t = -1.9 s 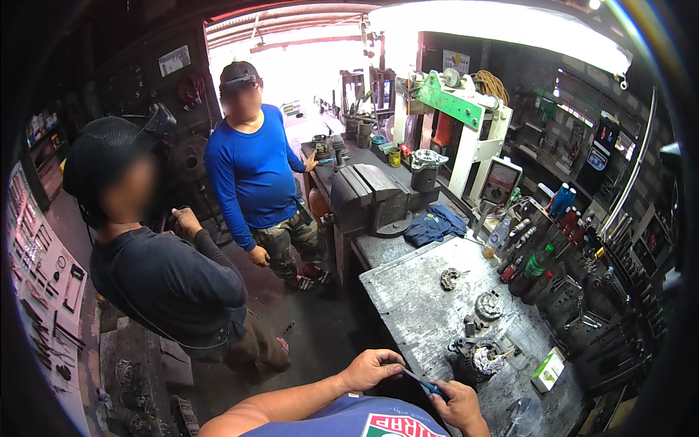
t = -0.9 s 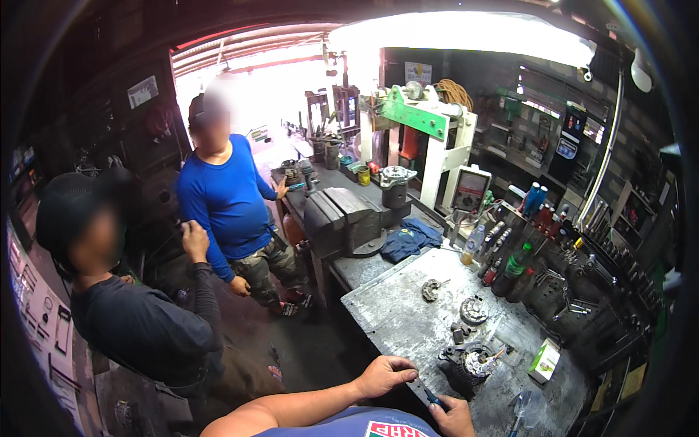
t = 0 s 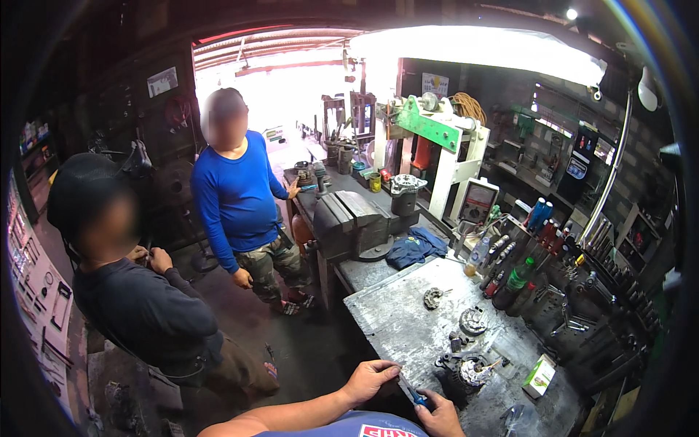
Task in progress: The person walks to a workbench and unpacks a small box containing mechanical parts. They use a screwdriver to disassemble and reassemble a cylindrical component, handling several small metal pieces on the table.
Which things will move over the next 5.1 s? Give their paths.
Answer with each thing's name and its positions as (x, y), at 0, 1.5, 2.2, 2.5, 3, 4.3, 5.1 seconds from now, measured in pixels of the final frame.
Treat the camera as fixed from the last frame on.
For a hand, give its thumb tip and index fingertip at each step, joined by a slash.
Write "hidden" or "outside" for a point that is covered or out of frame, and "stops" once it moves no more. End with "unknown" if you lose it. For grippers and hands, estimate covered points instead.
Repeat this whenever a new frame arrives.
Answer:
blue-handled screwdriver: (415, 397) (375, 381) (418, 383) (445, 413) (448, 425) (470, 416) (480, 401)
left hand: (397, 368)/(402, 368) (341, 360)/(350, 358) (397, 357)/(405, 358) (450, 381)/(453, 381) (453, 387)/(488, 366) (464, 389)/(484, 357) (474, 390)/(492, 359)
right hand: (417, 407)/(420, 393) (377, 387)/(376, 380) (418, 393)/(421, 384) (437, 423)/(446, 418) (443, 435)/(454, 429) (464, 428)/(478, 421) (477, 423)/(480, 425)

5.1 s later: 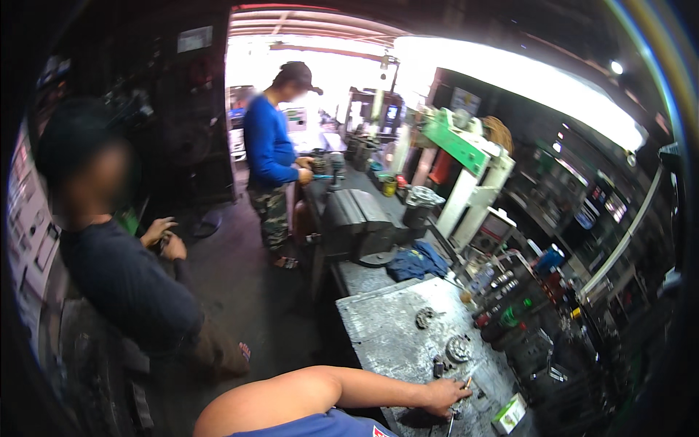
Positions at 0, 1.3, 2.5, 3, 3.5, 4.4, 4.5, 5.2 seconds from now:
blue-handled screwdriver: (450, 427) (453, 424) outside outside outside outside outside outside
left hand: (446, 416)/(471, 390) (445, 417)/(471, 388) (435, 413)/(463, 388) (433, 412)/(465, 385) (435, 408)/(459, 383) (435, 407)/(456, 386) (434, 407)/(456, 386) (441, 408)/(464, 388)

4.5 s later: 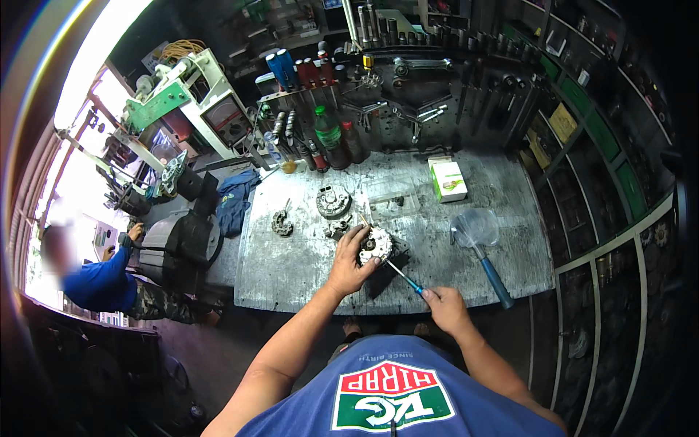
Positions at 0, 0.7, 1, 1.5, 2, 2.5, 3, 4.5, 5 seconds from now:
blue-handled screwdriver: (415, 286) (430, 274) (418, 279) (422, 281) (423, 281) (417, 281) (410, 281) (455, 281) (455, 284)
left hand: (377, 261)/(366, 227) (384, 253)/(374, 220) (384, 254)/(374, 220) (383, 255)/(374, 221) (382, 256)/(373, 222) (372, 260)/(363, 226) (372, 261)/(365, 227) (358, 199)/(362, 192) (387, 210)/(387, 208)
right hand: (424, 294)/(427, 293) (432, 277)/(435, 271) (425, 287)/(427, 291) (425, 287)/(429, 288) (426, 290)/(430, 282) (420, 292)/(426, 287) (416, 291)/(422, 291) (447, 283)/(450, 293) (445, 286)/(452, 294)

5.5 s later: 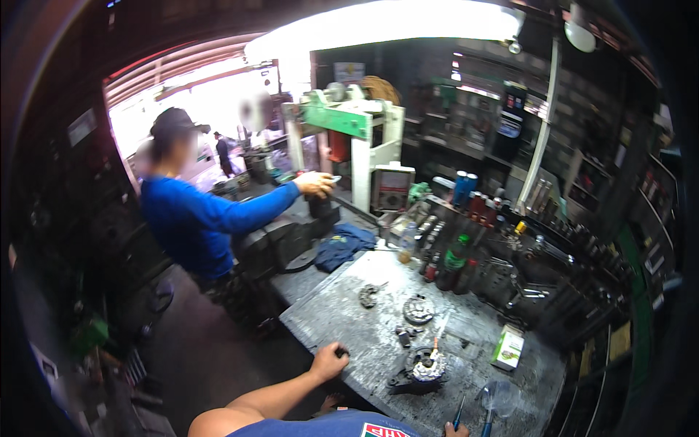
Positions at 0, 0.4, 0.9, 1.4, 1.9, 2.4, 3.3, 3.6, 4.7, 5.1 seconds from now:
blue-handled screwdriver: (457, 418) (450, 413) outside outside outside (350, 432) (331, 433) (309, 436) outside outside
left hand: (347, 356)/(346, 352) outside (257, 414)/(257, 408) (264, 422)/(270, 419) (276, 425)/(282, 421) (327, 410)/(334, 409) (300, 410)/(310, 409) (281, 412)/(292, 409) (308, 415)/(317, 413) (362, 412)/(368, 406)
right hand: (445, 422)/(451, 425) (442, 420)/(445, 422) outside outside outside outside/(349, 429) outside/(331, 431) outside/(313, 436) outside outside

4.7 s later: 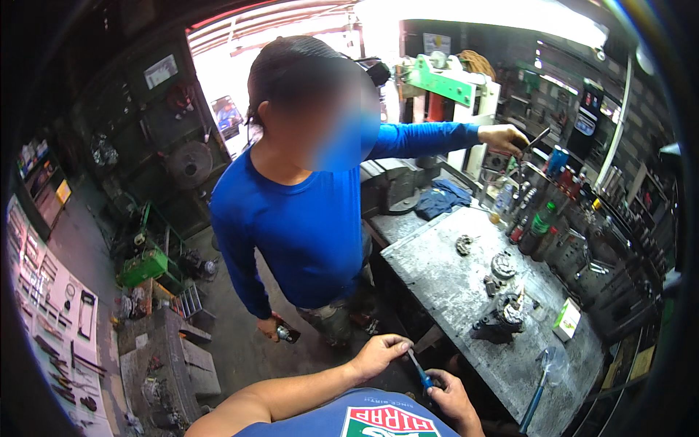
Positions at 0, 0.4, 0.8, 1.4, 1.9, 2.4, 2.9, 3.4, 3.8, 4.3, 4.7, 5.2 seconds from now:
blue-handled screwdriver: (424, 377) (461, 381) (476, 354) (477, 385) (490, 387) (503, 378) (513, 361) (514, 360) (515, 359) (517, 358) (510, 355) (522, 359)
left hand: (408, 344)/(412, 345) (458, 344)/(458, 343) (471, 323)/(464, 284) (475, 360)/(473, 358) (488, 316)/(504, 302) (497, 326)/(509, 305) (498, 326)/(511, 290) (500, 328)/(512, 293) (499, 330)/(512, 294) (500, 329)/(512, 294) (501, 330)/(513, 296) (510, 332)/(517, 297)
right hand: (426, 391)/(425, 376) (455, 392)/(459, 384) (473, 372)/(471, 361) (475, 397)/(475, 387) (486, 402)/(488, 394) (499, 389)/(500, 383) (514, 368)/(516, 360) (515, 367)/(518, 359) (516, 367)/(519, 361) (515, 365)/(521, 358) (511, 363)/(515, 366) (520, 361)/(525, 362)

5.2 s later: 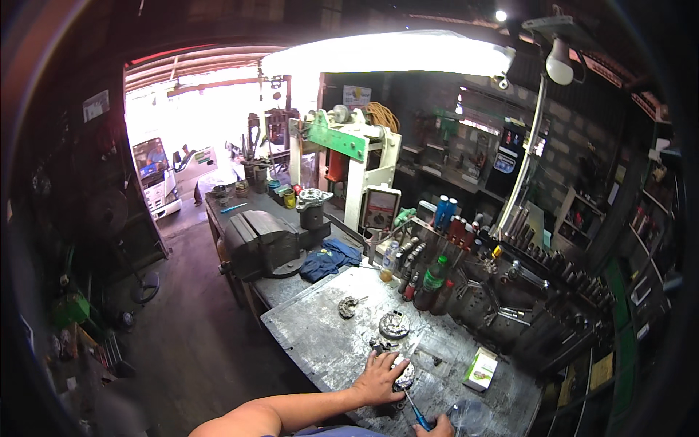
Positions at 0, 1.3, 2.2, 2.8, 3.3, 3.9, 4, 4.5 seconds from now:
blue-handled screwdriver: (422, 420) (412, 415) (405, 421) (410, 419) (413, 413) stops
right hand: (418, 422)/(428, 421) (414, 425)/(422, 428) (404, 427)/(410, 428) (410, 426)/(417, 424) (416, 421)/(420, 414) (417, 416)/(414, 420) stops

